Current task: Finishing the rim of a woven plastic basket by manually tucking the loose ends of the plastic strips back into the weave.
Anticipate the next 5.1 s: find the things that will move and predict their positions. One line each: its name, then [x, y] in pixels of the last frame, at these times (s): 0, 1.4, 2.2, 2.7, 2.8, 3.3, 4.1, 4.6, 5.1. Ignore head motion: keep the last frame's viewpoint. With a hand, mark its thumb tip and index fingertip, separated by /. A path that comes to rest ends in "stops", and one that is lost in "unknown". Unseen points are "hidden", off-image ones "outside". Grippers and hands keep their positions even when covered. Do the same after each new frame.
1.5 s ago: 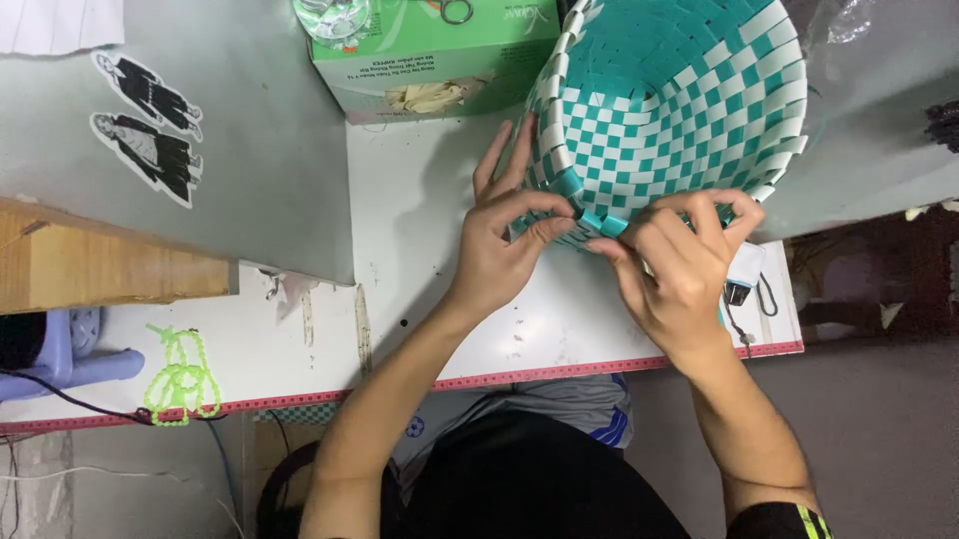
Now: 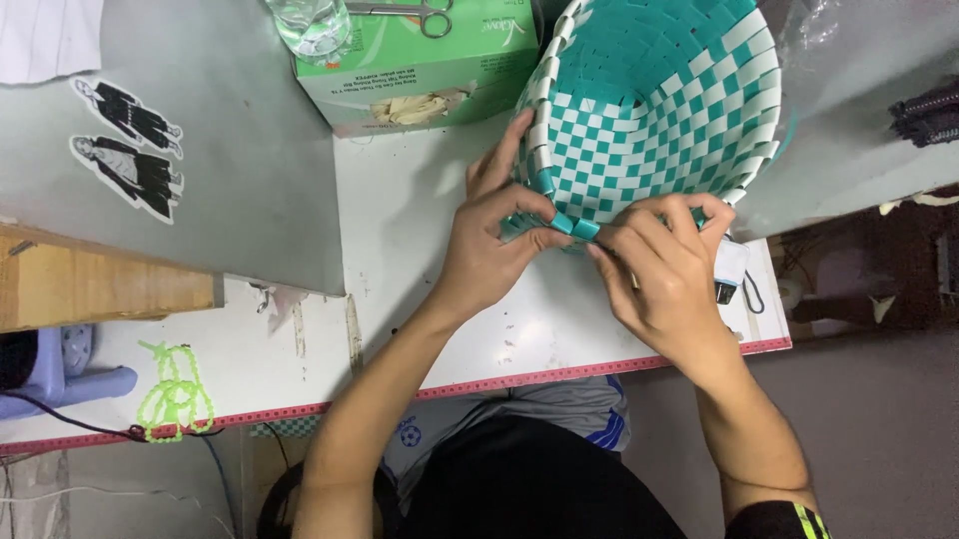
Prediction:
teal and white woven plastic basket: [652, 112] [597, 155] [594, 147] [597, 149] [597, 148] [593, 152] [588, 148] stops
left hand: [571, 233]/[554, 218] [604, 284]/[590, 302] [581, 258]/[590, 272] [601, 241]/[605, 255] [606, 244]/[604, 257] [554, 236]/[573, 242] [510, 237]/[567, 255] [514, 230]/[576, 248] [517, 230]/[573, 247]
right hand: [588, 239]/[593, 246] [668, 270]/[674, 266] [621, 263]/[597, 242] [610, 265]/[613, 246] [607, 266]/[611, 240] [595, 261]/[611, 246] [579, 266]/[598, 262] [572, 265]/[603, 255] [567, 263]/[612, 247]

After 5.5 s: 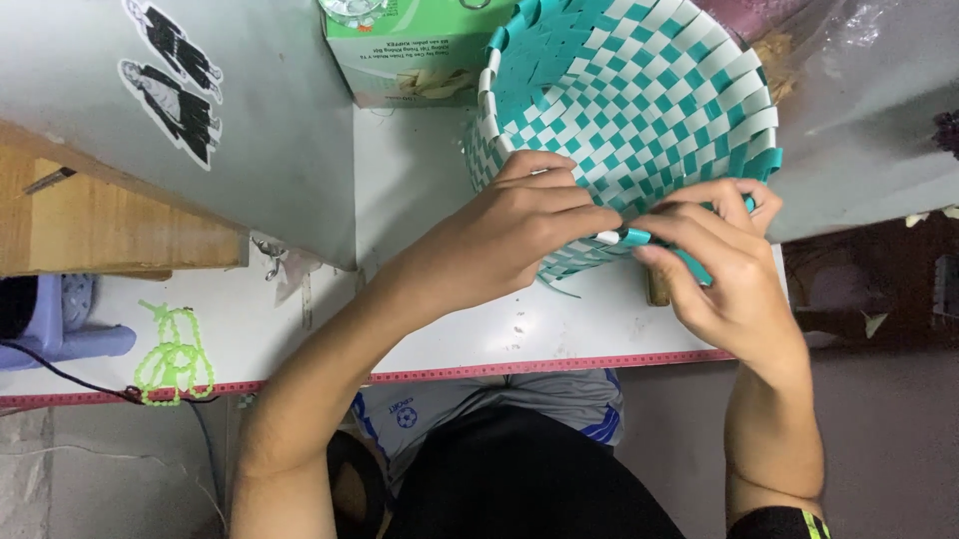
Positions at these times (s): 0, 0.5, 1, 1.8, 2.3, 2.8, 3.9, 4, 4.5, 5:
left hand: [556, 212]/[616, 228] [562, 247]/[584, 207] [569, 197]/[576, 218] [528, 205]/[571, 236] [508, 211]/[571, 235] [521, 212]/[562, 218] [528, 184]/[569, 218] [531, 182]/[570, 218] [522, 195]/[565, 237] [518, 178]/[592, 181]
right hand: [637, 248]/[631, 229] [623, 238]/[652, 233] [590, 219]/[611, 238] [604, 234]/[607, 243] [604, 229]/[605, 236] [590, 219]/[616, 231] [609, 235]/[612, 231] [612, 229]/[619, 230] [611, 230]/[616, 239] [600, 228]/[640, 234]

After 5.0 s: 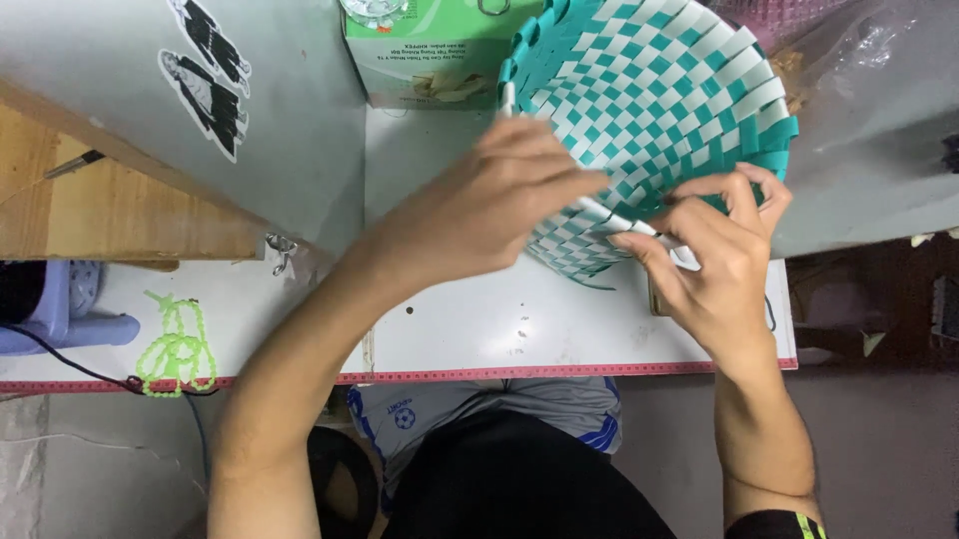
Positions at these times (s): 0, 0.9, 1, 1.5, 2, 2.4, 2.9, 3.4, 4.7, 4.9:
teal and white woven plastic basket: [641, 120] [641, 116] [639, 115] [639, 116] [637, 109] [637, 107] [636, 107] [636, 105] [637, 94] [635, 93]
left hand: [534, 183]/[608, 189] [546, 193]/[584, 232] [554, 194]/[586, 231] [541, 195]/[586, 232] [551, 192]/[588, 221] [530, 192]/[582, 223] [528, 192]/[577, 222] [512, 185]/[587, 198] [532, 185]/[571, 204] [525, 188]/[556, 206]
right hand: [613, 236]/[652, 244] [610, 231]/[612, 235] [612, 229]/[613, 234] [590, 231]/[622, 247] [615, 228]/[616, 233] [607, 227]/[626, 244] [602, 221]/[632, 238] [614, 218]/[636, 236] [599, 201]/[614, 217] [597, 210]/[605, 221]

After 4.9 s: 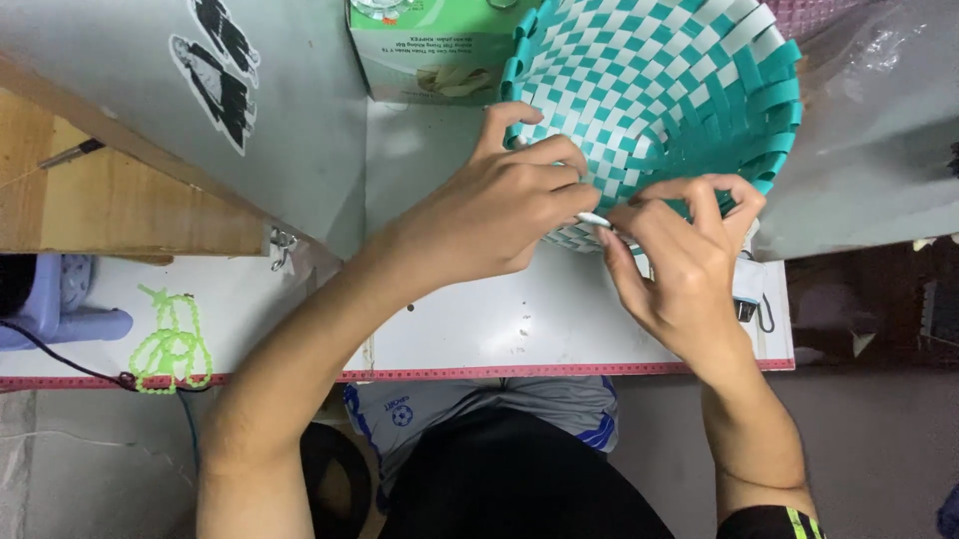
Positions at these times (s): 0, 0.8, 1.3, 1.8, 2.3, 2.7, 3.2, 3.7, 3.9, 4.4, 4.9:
left hand: [533, 194]/[565, 213] [530, 188]/[550, 226] [537, 179]/[551, 212] [544, 181]/[556, 208] [544, 184]/[554, 213] [550, 192]/[552, 219] [573, 191]/[566, 205] [541, 154]/[555, 203] [537, 156]/[548, 205] [517, 168]/[554, 206] [574, 225]/[586, 192]
right hand: [607, 219]/[615, 230] [597, 212]/[632, 243] [643, 225]/[636, 221] [632, 227]/[670, 241] [623, 229]/[648, 236] [596, 242]/[653, 247] [639, 223]/[656, 235] [643, 211]/[654, 225] [630, 221]/[665, 228] [647, 216]/[649, 217] [645, 215]/[666, 223]

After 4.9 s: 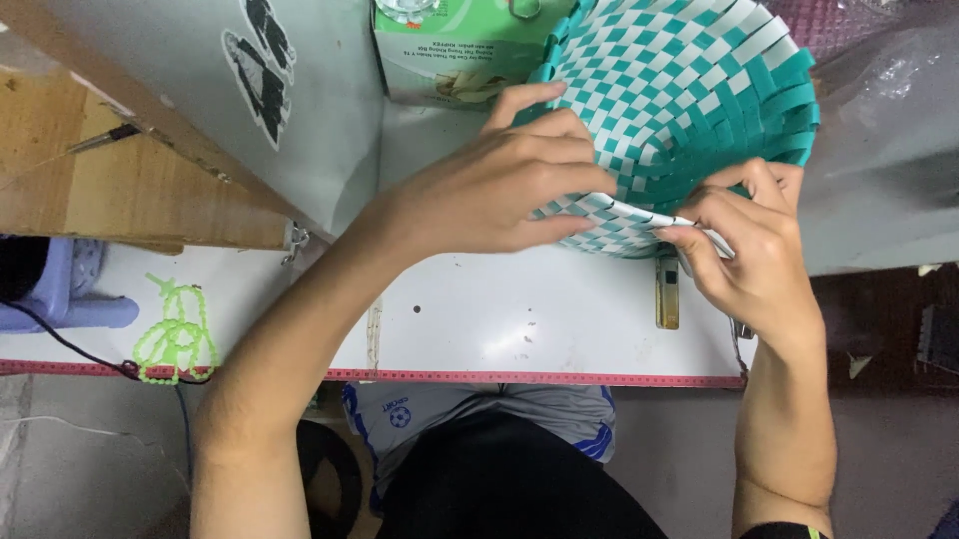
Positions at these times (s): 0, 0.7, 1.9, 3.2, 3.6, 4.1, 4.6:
left hand: [589, 232]/[603, 200] [598, 200]/[593, 208] [549, 150]/[561, 194] [520, 152]/[585, 189] [567, 181]/[562, 188] [550, 154]/[553, 192] [564, 164]/[585, 177]
right hand: [660, 225]/[679, 234] [651, 249]/[676, 259] [661, 227]/[669, 234] [650, 226]/[697, 245] [652, 231]/[697, 245] [660, 236]/[698, 256] [665, 246]/[679, 253]

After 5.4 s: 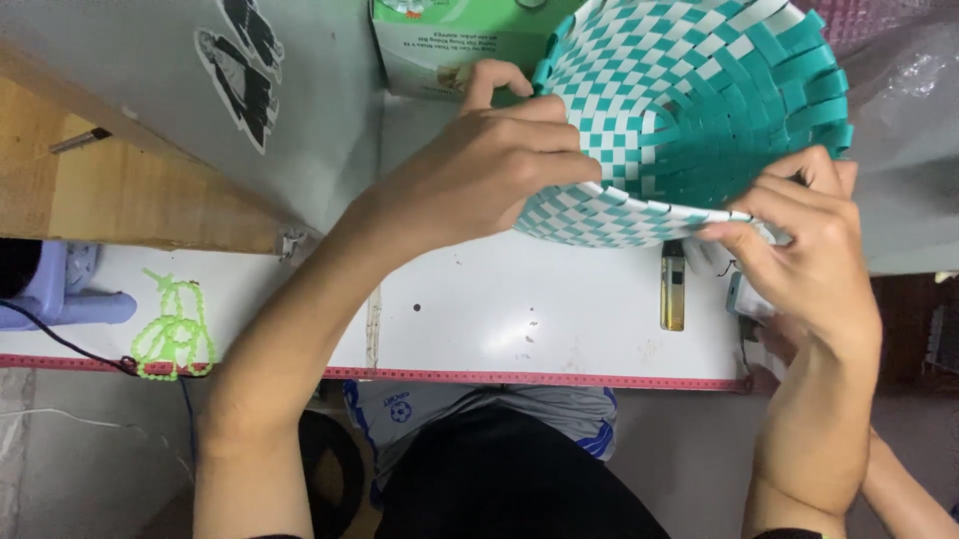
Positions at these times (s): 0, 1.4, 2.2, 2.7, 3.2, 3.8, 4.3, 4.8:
left hand: [545, 143]/[580, 183] [522, 133]/[575, 167] [521, 133]/[573, 163] [518, 146]/[583, 160] [515, 146]/[584, 160] [567, 158]/[586, 182] [539, 144]/[600, 162] [574, 142]/[573, 167]
right hand: [699, 230]/[729, 243] [727, 182]/[728, 200] [727, 160]/[733, 193] [729, 164]/[723, 180] [712, 162]/[738, 180] [725, 188]/[723, 196] [717, 191]/[743, 203] [729, 208]/[736, 213]

